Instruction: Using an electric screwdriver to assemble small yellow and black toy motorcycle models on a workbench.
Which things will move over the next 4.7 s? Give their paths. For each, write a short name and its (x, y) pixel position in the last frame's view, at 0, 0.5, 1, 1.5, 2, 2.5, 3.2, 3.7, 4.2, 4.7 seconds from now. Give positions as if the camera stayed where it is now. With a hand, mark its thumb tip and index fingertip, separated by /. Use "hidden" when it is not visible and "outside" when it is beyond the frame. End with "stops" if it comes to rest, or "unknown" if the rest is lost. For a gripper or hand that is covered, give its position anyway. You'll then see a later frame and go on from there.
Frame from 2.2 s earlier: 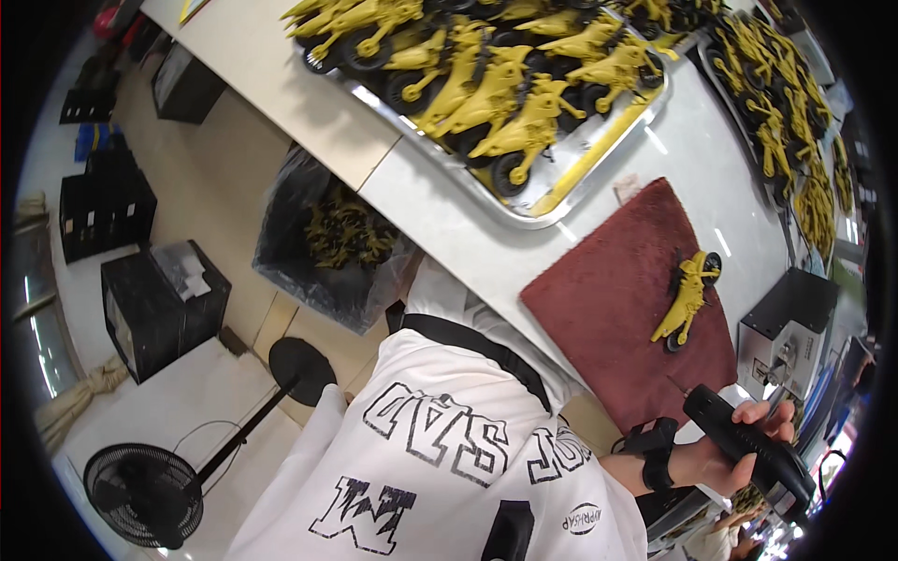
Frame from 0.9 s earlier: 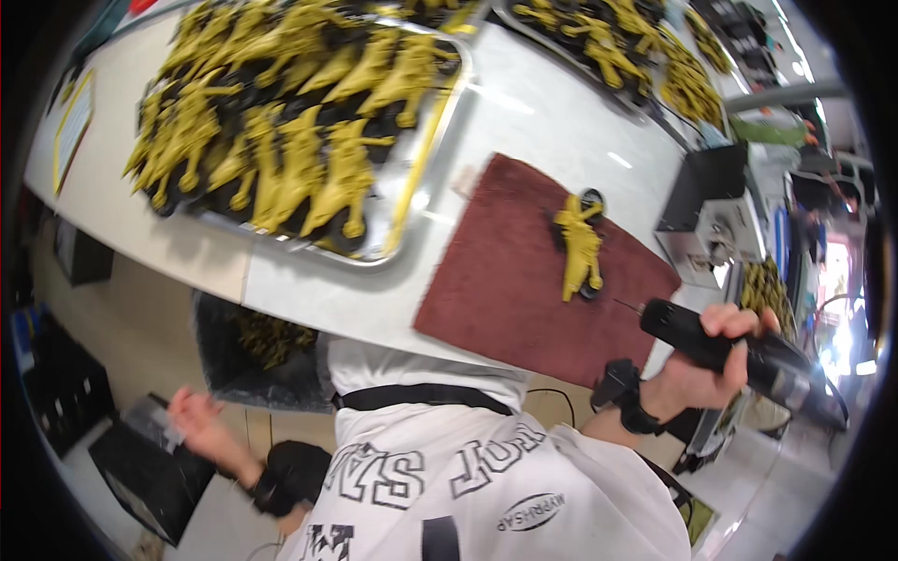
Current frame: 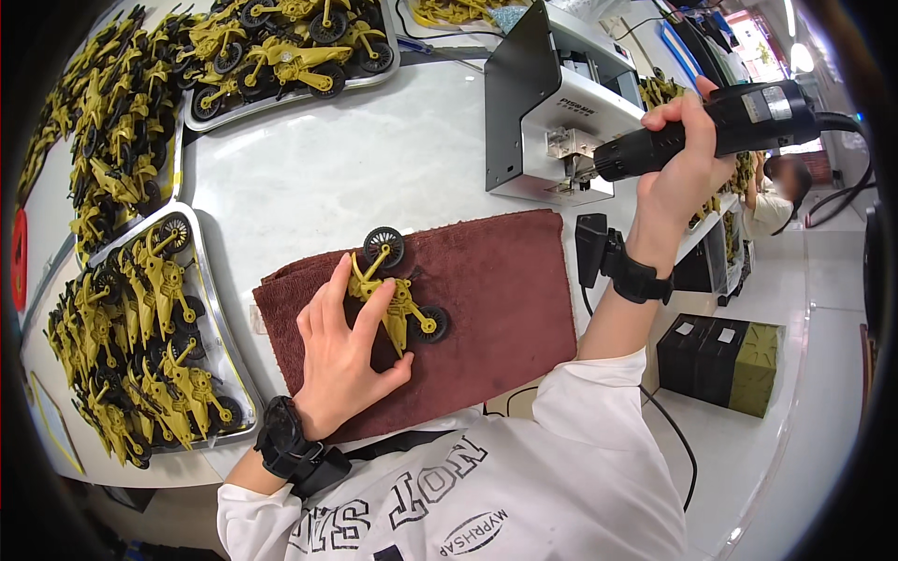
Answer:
black electric screwdriver: (709, 129) (682, 301) (706, 123) (666, 298) (726, 133) (694, 273) (572, 387) (550, 380) (737, 184) (650, 267)
left hand: (396, 357)/(388, 282) (408, 365)/(398, 286) (404, 365)/(401, 292) (405, 364)/(404, 293) (403, 366)/(401, 295) (406, 365)/(403, 295) (407, 362)/(414, 302) (409, 359)/(414, 300) (405, 360)/(420, 307) (410, 363)/(397, 296)
right hand: (686, 95)/(699, 78) (704, 286)/(717, 208) (679, 86)/(700, 84) (677, 300)/(685, 204) (735, 95)/(720, 90) (723, 294)/(705, 183) (547, 448)/(575, 289) (461, 400)/(516, 318) (749, 141)/(753, 116) (666, 269)/(663, 170)

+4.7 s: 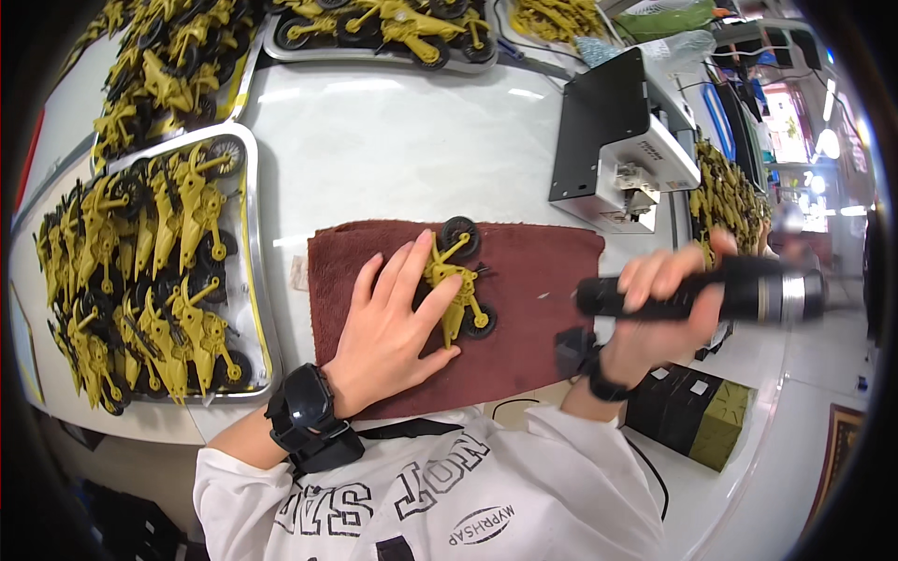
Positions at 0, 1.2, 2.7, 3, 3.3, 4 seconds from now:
black electric screwdriver: (704, 295) (764, 288) (630, 246) (741, 308) (766, 220) (700, 292)
left hand: (445, 349)/(458, 279) (438, 346)/(456, 303) stops
right hand: (720, 298)/(724, 223) (798, 275)/(802, 234) (473, 241)/(537, 196) (747, 280)/(764, 229) (767, 181)/(774, 178) (668, 284)/(691, 187)

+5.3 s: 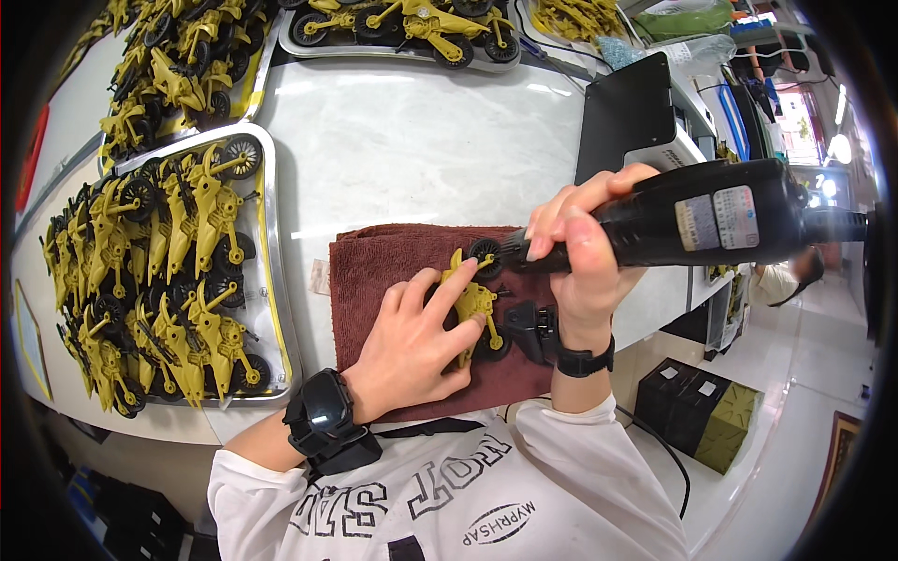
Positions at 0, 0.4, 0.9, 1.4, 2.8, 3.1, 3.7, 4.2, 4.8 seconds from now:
black electric screwdriver: (659, 220) (712, 444) outside outside (673, 432) (728, 391) (769, 219) (663, 434) (607, 457)
yellow and black toy motorcycle: (476, 303) (497, 319) (219, 475) hidden hidden hidden hidden hidden hidden
yellow and black toy motorcycle: (223, 342) (223, 342) (223, 342) (223, 342) (449, 330) (464, 311) (467, 312) (469, 317) (468, 309)
left hand: (461, 361)/(475, 327) (469, 365)/(496, 344) (269, 504)/(212, 479) (179, 483)/(161, 489) (436, 381)/(442, 311) (447, 362)/(468, 304) (445, 360)/(456, 300) (446, 372)/(491, 316) (449, 367)/(488, 306)
right hand: (567, 212)/(612, 171) (618, 435)/(730, 379) unknown

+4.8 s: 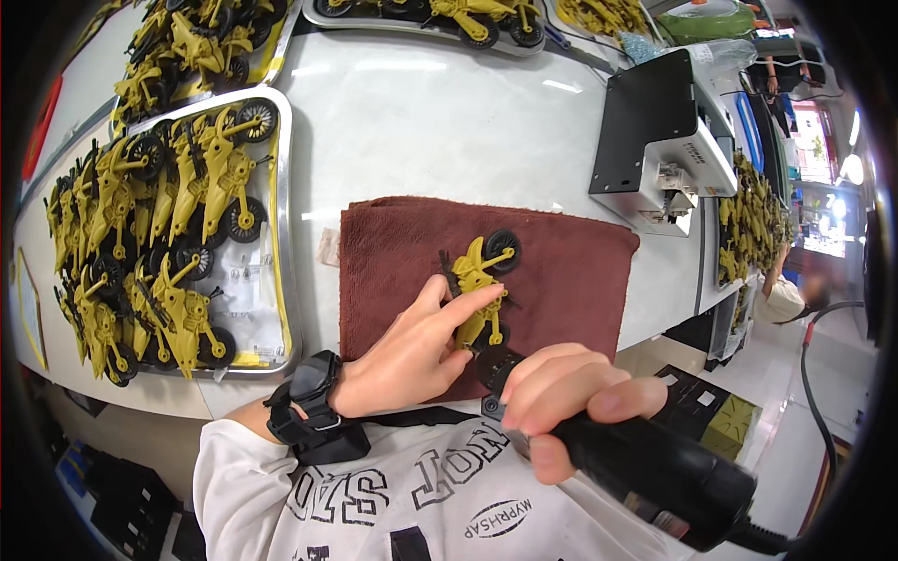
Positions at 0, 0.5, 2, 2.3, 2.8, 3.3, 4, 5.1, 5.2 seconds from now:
black electric screwdriver: (624, 449) (644, 441) (700, 284) (696, 286) (697, 275) (692, 267) (704, 268) stops
yellow and black toy motorcycle: (478, 290) (481, 295) (486, 298) (486, 298) (486, 298) (486, 298) (486, 298) (510, 302) (507, 304)
small blue-handled screwdriver: (565, 43) (565, 43) hidden hidden (535, 61) (492, 146) (397, 341) (491, 335) (491, 335)
left hand: (455, 350)/(500, 288) (463, 353)/(500, 287) (565, 64)/(581, 61) (526, 78)/(540, 69) (518, 97)/(509, 69) (563, 82)/(562, 76) (378, 320)/(364, 306) (483, 358)/(524, 276) (475, 358)/(520, 280)
right hand: (519, 437)/(592, 413) (527, 436)/(591, 401) (670, 263)/(690, 247) (671, 265)/(687, 246) (673, 258)/(690, 240) (667, 253)/(688, 234) (680, 249)/(697, 226) stops

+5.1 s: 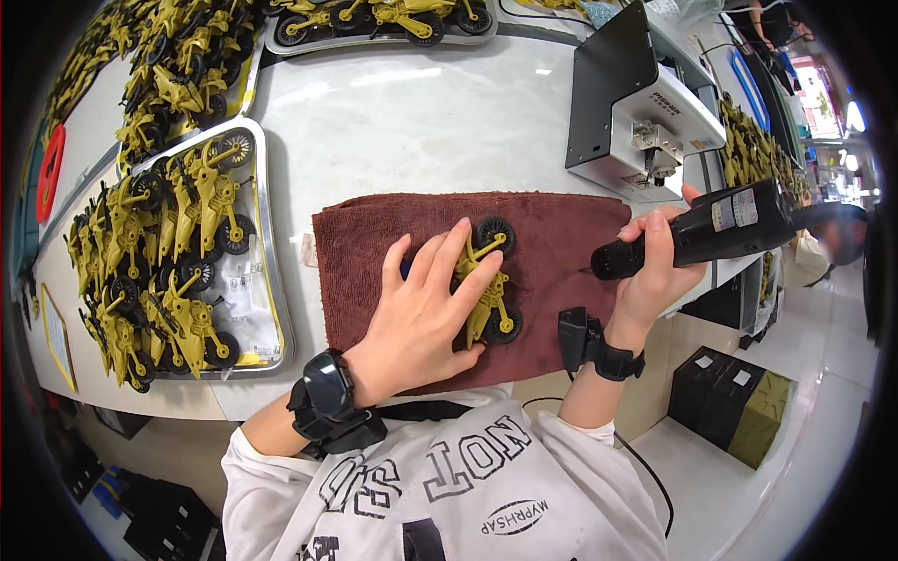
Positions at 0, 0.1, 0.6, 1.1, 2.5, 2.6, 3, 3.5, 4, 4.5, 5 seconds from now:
black electric screwdriver: (695, 234) (695, 230) (692, 225) (692, 227) (798, 207) (796, 186) (767, 169) (685, 374) (680, 368) (672, 368) (654, 377)
yellow and black toy motorcycle: (485, 283) (481, 285) (460, 268) (460, 268) (483, 275) stops
small blue-handled screwdriver: (418, 279) (418, 279) (418, 279) (418, 279) (418, 279) (418, 279) (418, 279) (418, 279) (460, 326) (471, 327) (471, 327)
left hand: (474, 346)/(498, 256) (465, 346)/(495, 260) (442, 330)/(448, 221) (449, 346)/(432, 261) (469, 346)/(490, 247) (474, 343)/(493, 244) (467, 341)/(475, 253) (454, 342)/(450, 289) (452, 334)/(449, 295) (482, 344)/(492, 256) (468, 336)/(485, 251)
right hand: (657, 210)/(680, 183) (656, 209)/(682, 182) (652, 202)/(679, 177) (655, 206)/(681, 179) (800, 172)/(810, 159) (790, 143)/(801, 134) (756, 142)/(767, 125) (643, 399)/(723, 304) (645, 383)/(705, 292) (635, 376)/(692, 287) (580, 375)/(667, 304)

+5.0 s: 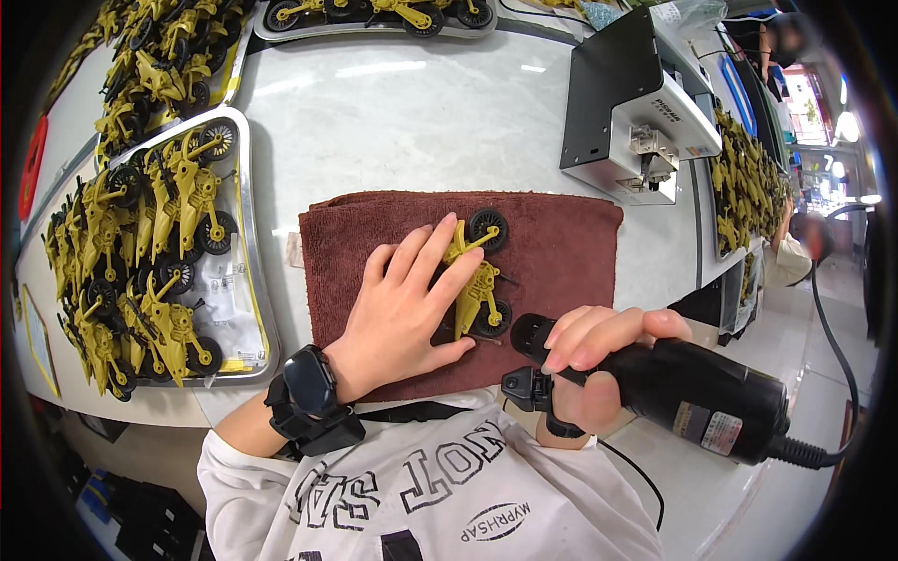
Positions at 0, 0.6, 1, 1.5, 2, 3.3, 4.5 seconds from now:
black electric screwdriver: (657, 386) (654, 398) (803, 229) (713, 364) (666, 328) (770, 170) (781, 188)
right hand: (583, 384)/(670, 315) (578, 387)/(656, 348) (809, 191)/(822, 178) (696, 362)/(757, 290) (586, 314)/(671, 246) (749, 138)/(761, 132) (774, 145)/(790, 142)

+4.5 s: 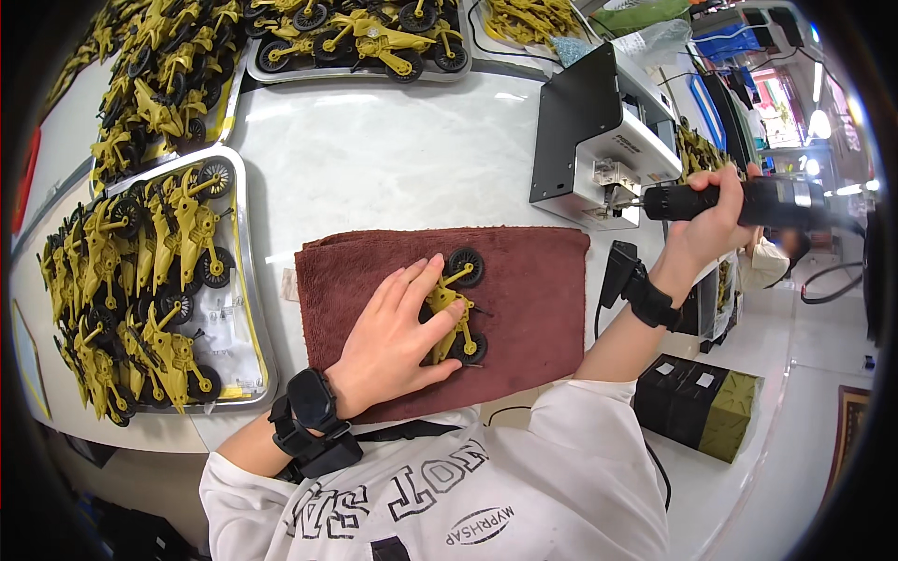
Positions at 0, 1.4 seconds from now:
black electric screwdriver: (737, 203) (715, 221)
right hand: (728, 165)/(746, 159) (707, 190)/(726, 173)

